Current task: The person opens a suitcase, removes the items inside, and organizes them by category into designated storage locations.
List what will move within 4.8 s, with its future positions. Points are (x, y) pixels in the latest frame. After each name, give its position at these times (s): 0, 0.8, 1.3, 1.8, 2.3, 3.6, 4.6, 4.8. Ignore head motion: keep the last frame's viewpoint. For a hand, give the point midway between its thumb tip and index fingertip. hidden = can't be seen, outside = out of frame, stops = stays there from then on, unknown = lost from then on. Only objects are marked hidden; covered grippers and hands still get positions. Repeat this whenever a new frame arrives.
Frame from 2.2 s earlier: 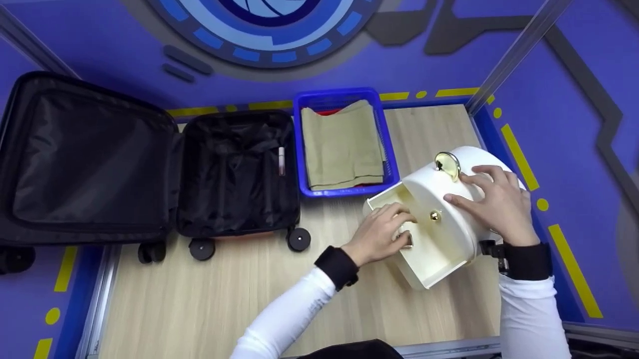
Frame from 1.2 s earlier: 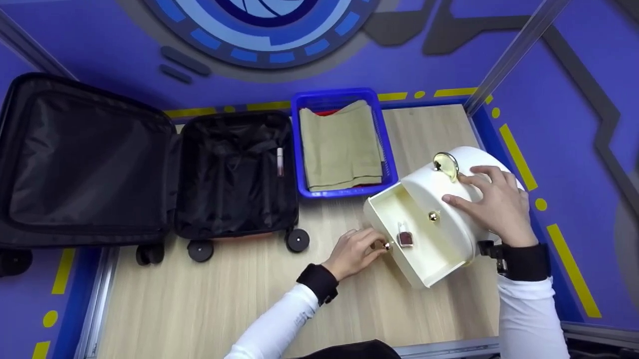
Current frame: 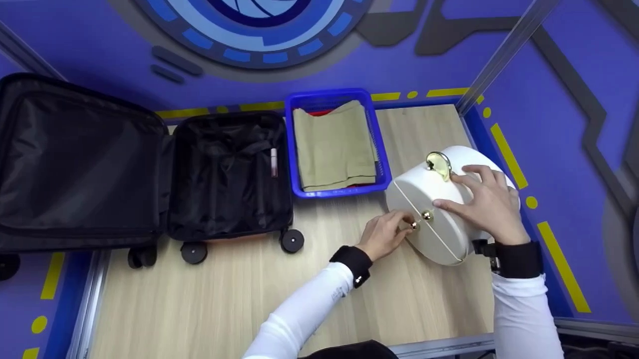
white lower drawer with gold knob: hidden (408, 234) (409, 233) (407, 233) (400, 242) stops
left hand: (414, 229) (408, 235) (407, 236) (405, 239) (387, 250) (293, 163) (279, 180) (277, 185)

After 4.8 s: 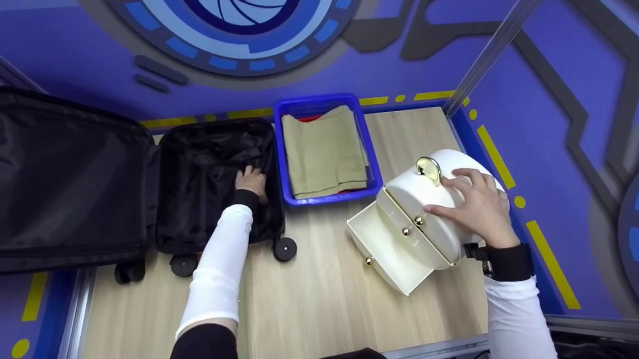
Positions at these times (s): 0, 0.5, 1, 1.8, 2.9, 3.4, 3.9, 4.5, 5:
white lower drawer with gold knob: (389, 249) (389, 249) (389, 249) (389, 249) (391, 250) (394, 246) (401, 237) stops
pink lip gloss tube: hidden (253, 168) (349, 216) hidden (390, 243) (390, 243) hidden hidden hidden
left hand: (268, 193) (266, 175) (360, 224) (400, 241) (368, 268) (378, 257) (396, 248) (383, 232) (301, 208)
right hand: (437, 197) (437, 198) (437, 198) (437, 198) (437, 197) (436, 198) (436, 199) (437, 200) (418, 216)

